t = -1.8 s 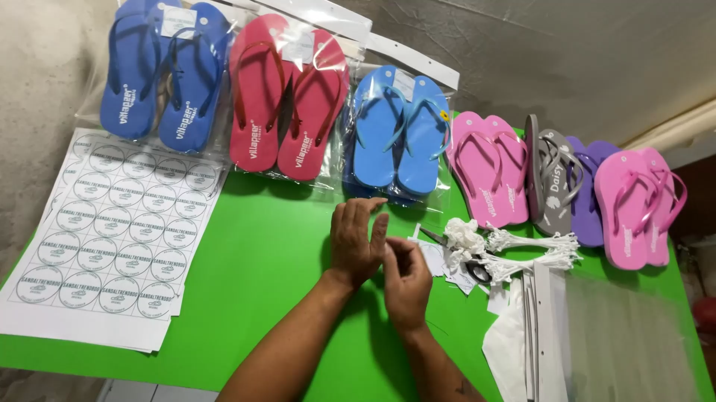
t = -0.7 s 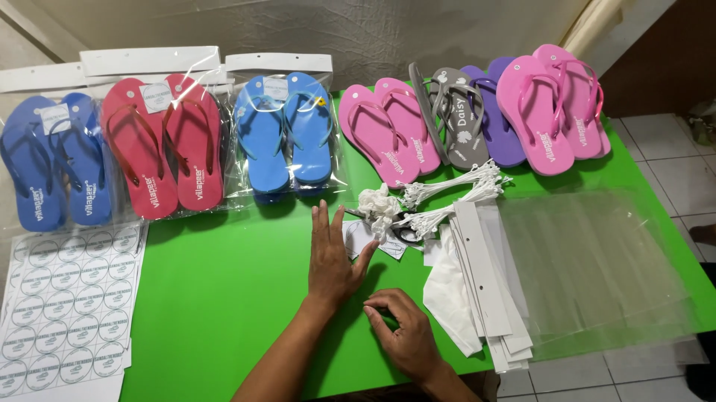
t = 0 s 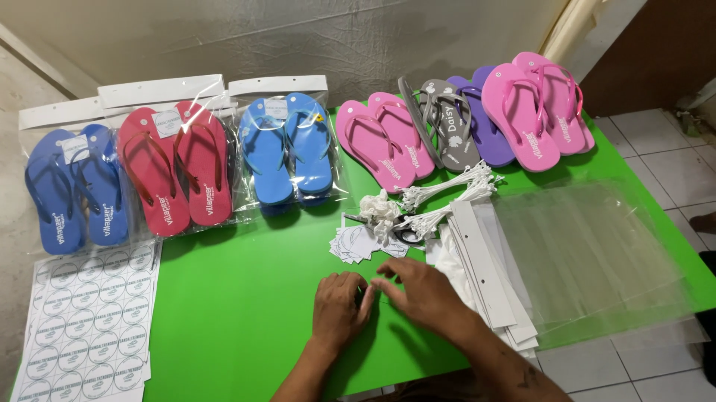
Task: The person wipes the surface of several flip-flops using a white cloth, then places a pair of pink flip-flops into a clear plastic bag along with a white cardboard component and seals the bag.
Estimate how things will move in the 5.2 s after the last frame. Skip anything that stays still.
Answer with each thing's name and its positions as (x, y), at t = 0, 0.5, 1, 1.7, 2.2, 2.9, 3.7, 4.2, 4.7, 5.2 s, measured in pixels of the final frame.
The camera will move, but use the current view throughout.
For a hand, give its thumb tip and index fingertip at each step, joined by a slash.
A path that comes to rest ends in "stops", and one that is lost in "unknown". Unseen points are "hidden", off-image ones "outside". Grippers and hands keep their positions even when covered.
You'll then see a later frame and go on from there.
pink flip-flop: (374, 146) (374, 146) (382, 103) (320, 285) (320, 287) (313, 275) (309, 272) (310, 273) (313, 256) (301, 254)
crumpled white cloth: (380, 213) (380, 213) (380, 213) (380, 213) (380, 213) (374, 210) (403, 204) (352, 239) (354, 230) (356, 221)
left hand: (374, 288)/(363, 291) (375, 283)/(363, 286) (360, 268)/(351, 280) (298, 236)/(303, 248) (309, 243)/(307, 253) (295, 236)/(295, 250) (287, 234)/(287, 250) (288, 236)/(287, 252) (290, 242)/(313, 239) (295, 247)/(291, 240)
right hand: (375, 284)/(381, 277) (377, 143)/(389, 136) (404, 110)/(406, 117) (326, 229)/(324, 236) (313, 235)/(313, 237) (375, 217)/(384, 206) (393, 188)/(390, 187) (334, 225)/(334, 238) (314, 233)/(320, 255) (348, 231)/(348, 211)

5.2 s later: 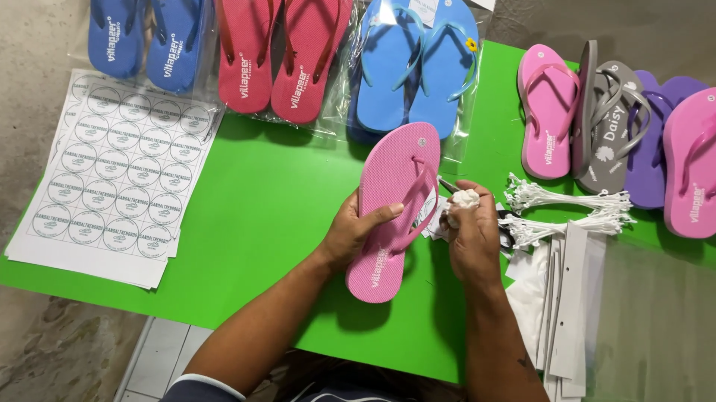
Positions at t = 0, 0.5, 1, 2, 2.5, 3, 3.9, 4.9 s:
crumpled white cloth: (463, 201) (472, 232) (405, 186) (388, 190) (434, 147) (393, 170) (399, 170) (448, 204)
left hand: (403, 208)/(396, 194) (414, 226)/(398, 200) (409, 223)/(401, 194) (400, 232)/(402, 193) (407, 226)/(402, 193) (408, 230)/(405, 200) (408, 229)/(405, 198) (425, 252)/(400, 180)
right hand: (452, 209)/(460, 185) (508, 192)/(479, 214) (416, 190)/(442, 164) (395, 195)/(390, 185) (435, 150)/(441, 137) (399, 173)/(396, 169) (405, 170)/(400, 165) (451, 208)/(459, 197)

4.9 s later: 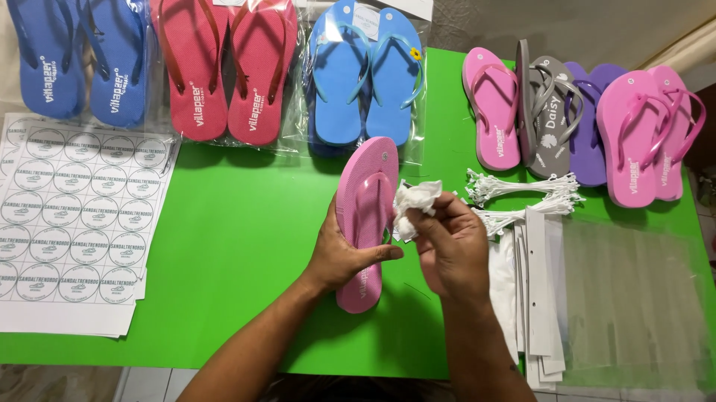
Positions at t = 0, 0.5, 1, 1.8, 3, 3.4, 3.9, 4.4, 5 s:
pink flip-flop: (365, 223) (358, 218) (356, 218) (364, 224) (359, 221) (357, 217) (375, 225) (381, 213) (383, 213)
crumpled white cloth: (412, 207) (383, 214) (376, 190) (388, 195) (386, 185) (377, 213) (409, 185) (417, 196) (421, 168)
left hand: (397, 255)/(364, 189) (361, 233)/(356, 197) (361, 238)/(359, 205) (368, 243)/(371, 216) (368, 243)/(368, 216) (362, 236)/(361, 206) (379, 244)/(380, 216) (396, 230)/(386, 202) (378, 200)/(389, 188)
right hand: (415, 210)/(421, 198) (380, 218)/(391, 209) (379, 197)/(379, 187) (390, 204)/(388, 193) (388, 190)/(390, 182) (382, 220)/(382, 209) (412, 190)/(413, 181) (417, 201)/(422, 188) (420, 172)/(425, 165)

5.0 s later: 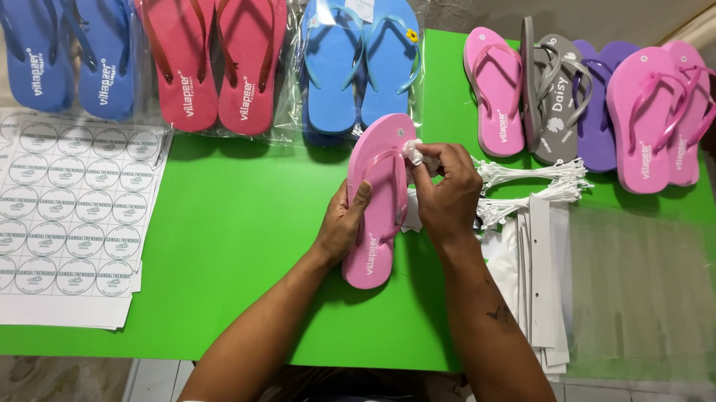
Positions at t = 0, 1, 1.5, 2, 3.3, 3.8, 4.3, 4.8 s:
pink flip-flop: (377, 201) (345, 178) (352, 179) (345, 183) (332, 178) (346, 187) (356, 195) (369, 206)
crumpled white cloth: (415, 153) (383, 232) (354, 223) (366, 175) (370, 232) (402, 213) (393, 221) (383, 203)
left hand: (371, 187)/(384, 175) (340, 173)/(351, 186) (321, 182)/(337, 167) (317, 177)/(335, 154) (321, 179)/(337, 166) (329, 183)/(341, 175) (371, 205)/(346, 179) (374, 215)/(366, 189)
right hand: (414, 157)/(419, 150) (388, 236)/(388, 225) (361, 227)/(353, 218) (366, 176)/(368, 169) (379, 241)/(373, 227) (402, 214)/(402, 186) (396, 222)/(389, 203) (390, 216)/(388, 196)

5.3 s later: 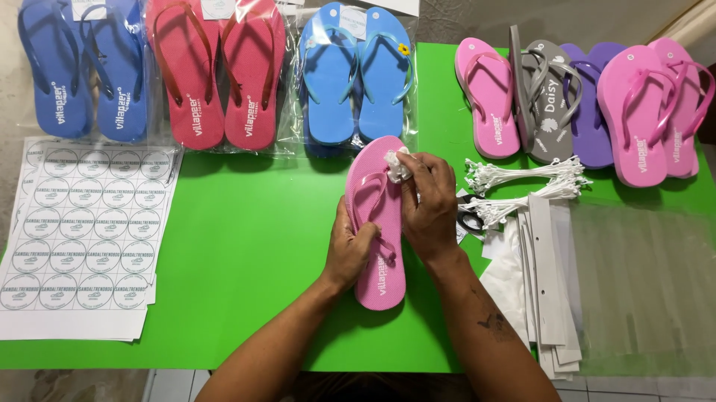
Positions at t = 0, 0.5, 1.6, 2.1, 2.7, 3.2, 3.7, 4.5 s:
pink flip-flop: (377, 222) (384, 227) (388, 236) (403, 239) (393, 251) (319, 230) (284, 239) (281, 236)
crumpled white cloth: (397, 166) (409, 161) (412, 155) (465, 175) stops
left hand: (382, 234)/(377, 204) (382, 239)/(382, 204) (407, 235)/(394, 202) (411, 238)/(410, 212) (408, 233)/(399, 223) (288, 185)/(278, 165) (267, 186)/(253, 171) (379, 206)/(375, 187)
right hand: (403, 172)/(398, 155) (417, 168)/(414, 151) (413, 163)/(409, 148) (474, 172)/(468, 160) (421, 198)/(412, 202) (348, 263)/(361, 293) (352, 255)/(352, 276) (419, 192)/(416, 199)

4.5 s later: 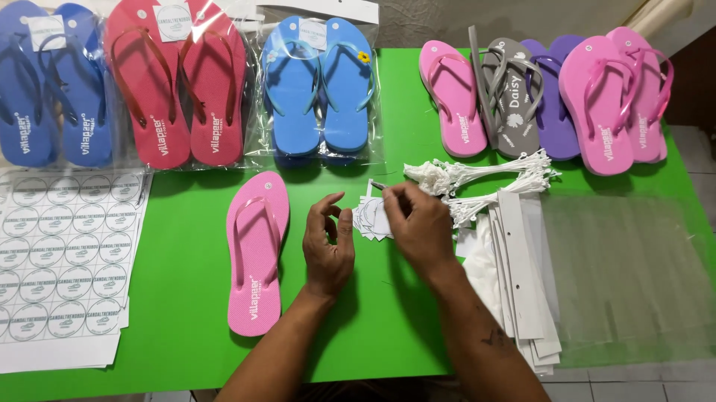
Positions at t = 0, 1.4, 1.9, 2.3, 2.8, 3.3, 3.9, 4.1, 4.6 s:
pink flip-flop: (453, 98) (362, 213) (368, 238) (349, 228) (343, 226) (338, 224) (338, 224) (331, 219) (316, 216)
crumpled white cloth: (431, 178) (431, 178) (431, 178) (431, 178) (435, 172) (449, 199) (415, 213) (391, 222) (383, 220)
left hand: (345, 211)/(340, 194) (326, 201)/(339, 180) (351, 200)/(355, 192) (316, 193)/(338, 194) (305, 185)/(338, 177) (294, 188)/(322, 175) (305, 193)/(322, 181) (298, 187)/(315, 173) (275, 183)/(301, 166)
right hand: (386, 195)/(385, 202) (353, 236)/(357, 237) (392, 194)/(397, 187) (435, 174)/(435, 169) (448, 174)/(458, 174) (441, 180)/(449, 176) (436, 179)/(402, 218) (385, 203)/(379, 196) (360, 218)/(367, 207)

